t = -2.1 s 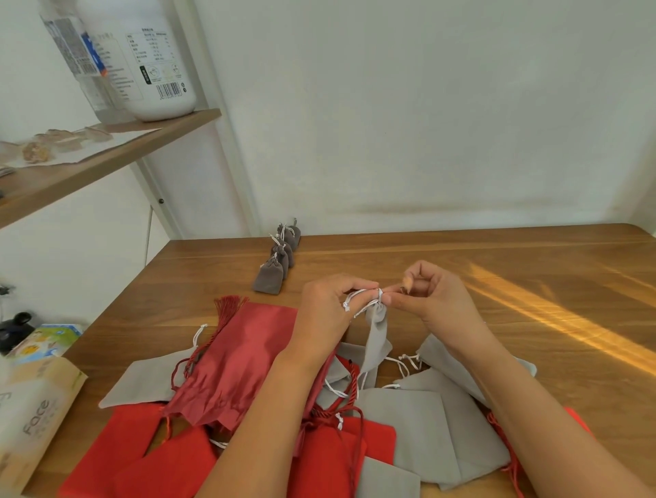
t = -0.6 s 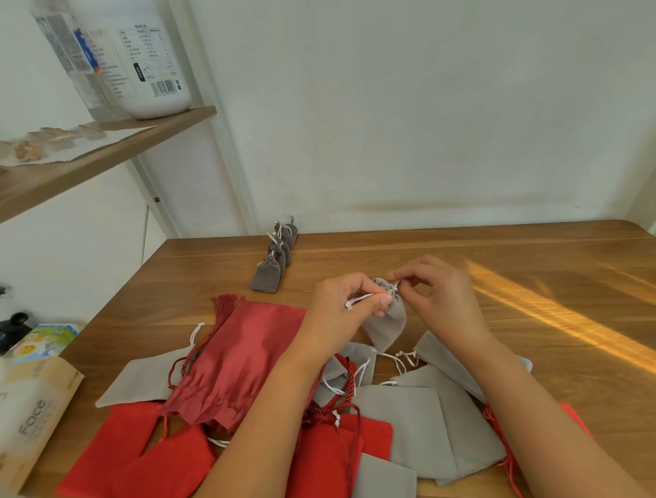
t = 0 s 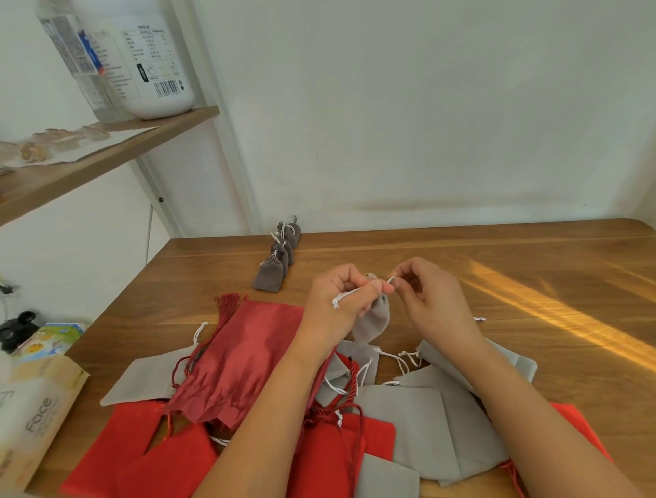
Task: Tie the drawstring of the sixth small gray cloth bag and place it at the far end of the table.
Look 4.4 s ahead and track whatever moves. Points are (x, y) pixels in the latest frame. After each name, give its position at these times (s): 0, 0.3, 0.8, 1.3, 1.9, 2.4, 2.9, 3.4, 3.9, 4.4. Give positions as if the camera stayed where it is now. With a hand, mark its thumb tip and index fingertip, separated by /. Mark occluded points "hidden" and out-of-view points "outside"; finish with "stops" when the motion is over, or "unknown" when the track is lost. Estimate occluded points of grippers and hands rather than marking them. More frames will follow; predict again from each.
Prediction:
small light gray drawstring bag: (373, 316) (376, 317) (378, 321) (386, 326) (392, 324) (384, 333) (401, 328) (394, 317) (368, 274) (402, 295)
left hand: (376, 284)/(368, 297) (367, 272)/(368, 280) (363, 282)/(371, 283) (370, 297)/(382, 294) (372, 281)/(378, 293) (366, 289)/(365, 306) (388, 312)/(385, 317) (374, 288)/(380, 307) (370, 294)/(368, 300) (378, 304)/(379, 308)
right hand: (393, 278)/(391, 279) (386, 285)/(383, 284) (382, 289)/(376, 285) (388, 280)/(383, 277) (381, 282)/(377, 276) (377, 284)/(370, 282) (373, 297)/(363, 291) (377, 295)/(370, 289) (370, 298)/(374, 293) (376, 303)/(372, 291)

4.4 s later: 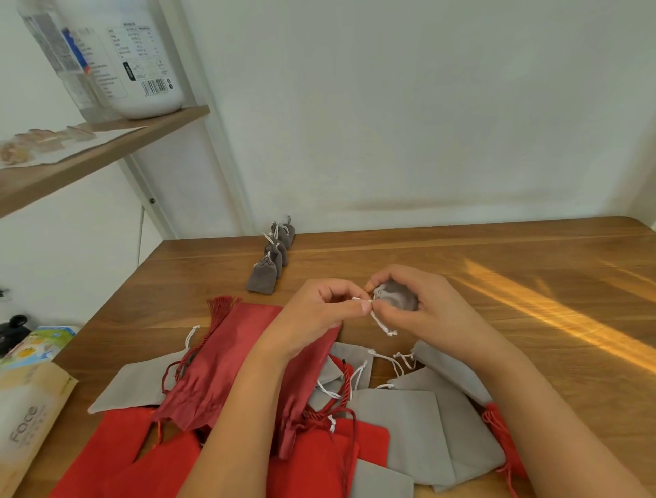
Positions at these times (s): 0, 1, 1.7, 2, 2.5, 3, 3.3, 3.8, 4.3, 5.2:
small light gray drawstring bag: (396, 297) (424, 334) (418, 334) (399, 345) (387, 329) (379, 339) (388, 326) (392, 298) (390, 317) (320, 247)
left hand: (371, 306)/(372, 310) (379, 291)/(378, 294) (377, 299)/(377, 294) (371, 307)/(378, 303) (372, 286)/(378, 278) (374, 287)/(377, 274) (371, 283)/(375, 281) (387, 289)/(393, 294) (385, 284)/(390, 274) (307, 238)/(306, 226)
right hand: (369, 306)/(365, 293) (374, 290)/(372, 306) (374, 302)/(382, 290) (370, 294)/(375, 297) (383, 290)/(400, 276) (385, 295)/(408, 283) (395, 288)/(417, 281) (404, 282)/(416, 281) (399, 287)/(413, 284) (434, 317)/(422, 310)

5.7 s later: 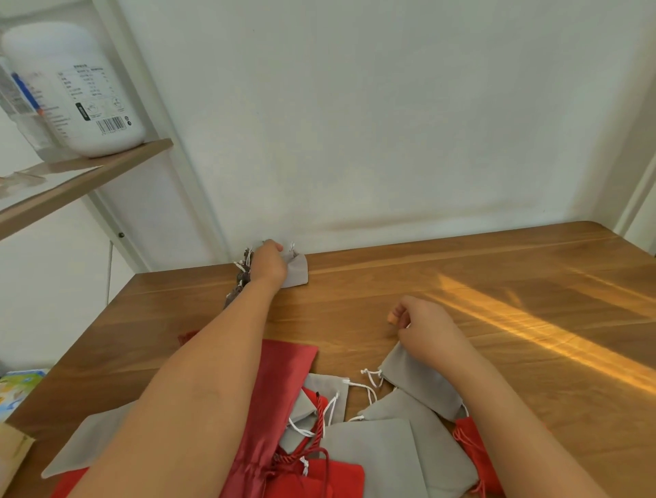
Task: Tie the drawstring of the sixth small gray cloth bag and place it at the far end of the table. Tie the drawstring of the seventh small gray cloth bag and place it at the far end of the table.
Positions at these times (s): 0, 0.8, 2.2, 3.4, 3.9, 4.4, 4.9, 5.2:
small light gray drawstring bag: (422, 381) (389, 325) (318, 335) (356, 363) (361, 346) (346, 323) (350, 355) (352, 353)
left hand: (285, 257)/(277, 249) (378, 320)/(382, 318) (250, 283)/(266, 284) (354, 336)/(357, 354) (329, 316)/(341, 329) (333, 329)/(334, 316) (339, 326)/(339, 322) (338, 320)/(340, 320)
right hand: (407, 328)/(389, 320) (391, 272)/(385, 271) (375, 298)/(374, 308) (333, 318)/(328, 317) (353, 305)/(348, 302) (350, 308)/(337, 301) (345, 329)/(342, 330) (349, 308)/(345, 315)

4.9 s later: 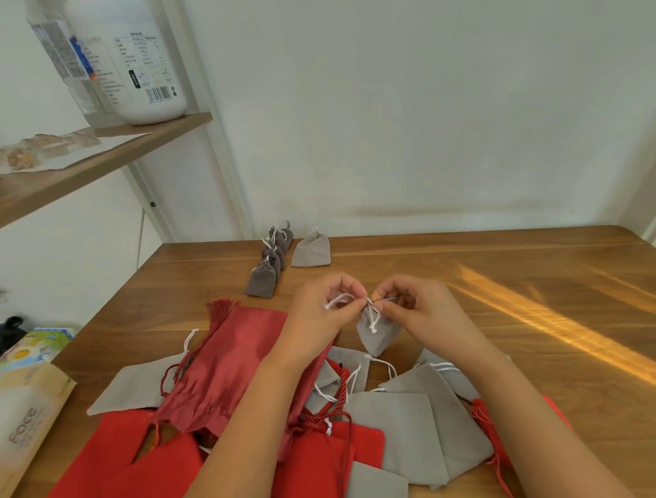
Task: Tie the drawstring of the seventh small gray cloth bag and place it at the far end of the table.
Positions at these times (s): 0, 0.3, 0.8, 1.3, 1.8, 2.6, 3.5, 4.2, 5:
small light gray drawstring bag: (377, 330) (380, 328) (385, 337) (387, 323) (386, 283) (368, 322) (380, 337) (382, 326) (357, 329)
left hand: (367, 303)/(368, 298) (366, 297)/(369, 297) (371, 297)/(375, 295) (381, 302)/(381, 304) (356, 283)/(352, 296) (357, 279)/(355, 288) (364, 295)/(373, 307) (366, 306)/(353, 301) (356, 290)/(359, 287)
right hand: (372, 306)/(371, 305) (378, 286)/(374, 293) (378, 302)/(375, 302) (395, 287)/(381, 279) (417, 253)/(411, 275) (390, 268)/(377, 280) (366, 286)/(376, 276) (363, 297)/(359, 284) (374, 291)/(365, 284)

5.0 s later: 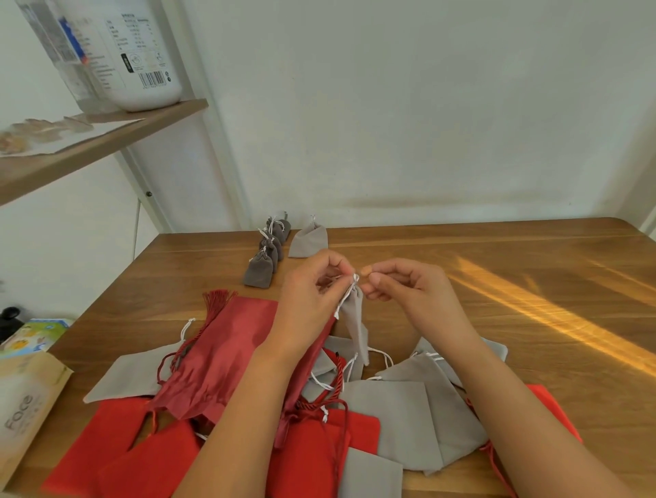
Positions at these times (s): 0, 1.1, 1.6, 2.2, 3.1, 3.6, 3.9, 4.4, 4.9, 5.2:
small light gray drawstring bag: (354, 318) (399, 298) (388, 277) (386, 305) (369, 327) (366, 341) (367, 328) (356, 273) (381, 284) (386, 316)
left hand: (353, 279)/(356, 276) (364, 279)/(373, 277) (385, 298)/(390, 297) (376, 277)/(383, 281) (350, 287)/(352, 293) (362, 314)/(354, 307) (356, 287)/(357, 294) (354, 285)/(350, 282) (363, 300)/(355, 293) (364, 288)/(359, 282)
right hand: (371, 280)/(362, 273) (396, 263)/(395, 266) (401, 266)/(401, 263) (394, 269)/(392, 266) (360, 290)/(352, 284) (356, 296)/(352, 292) (359, 293)/(353, 282) (360, 292)/(361, 293) (366, 293)/(355, 278) (361, 293)/(362, 293)

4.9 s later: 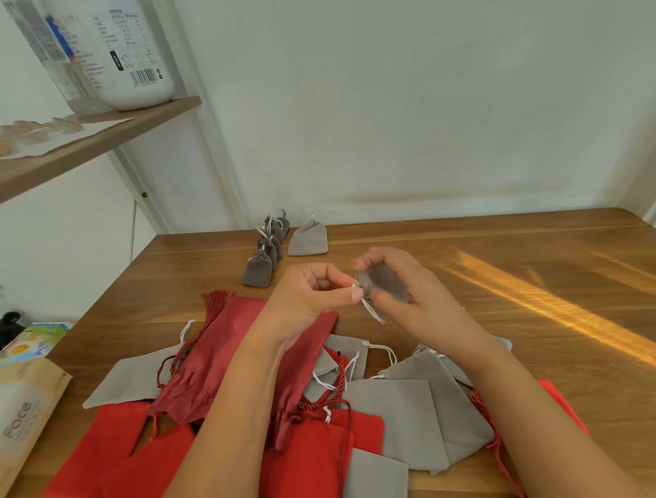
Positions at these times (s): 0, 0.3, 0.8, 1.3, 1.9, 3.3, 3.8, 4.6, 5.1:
small light gray drawstring bag: (382, 281) (388, 314) (385, 294) (385, 327) (380, 337) (383, 305) (379, 308) (318, 265) (309, 245)
left hand: (364, 298)/(355, 291) (365, 286)/(360, 281) (366, 282)/(373, 276) (360, 274)/(367, 272) (372, 280)/(375, 271) (376, 278)/(374, 282) (379, 280)/(380, 284) (306, 257)/(309, 254) (292, 244)/(295, 242)
right hand: (367, 291)/(355, 276) (361, 291)/(363, 291) (361, 292)/(370, 290) (375, 270)/(371, 274) (381, 285)/(403, 272) (386, 274)/(401, 271) (394, 276)/(400, 276) (378, 303)/(374, 279) (377, 303)/(372, 279)

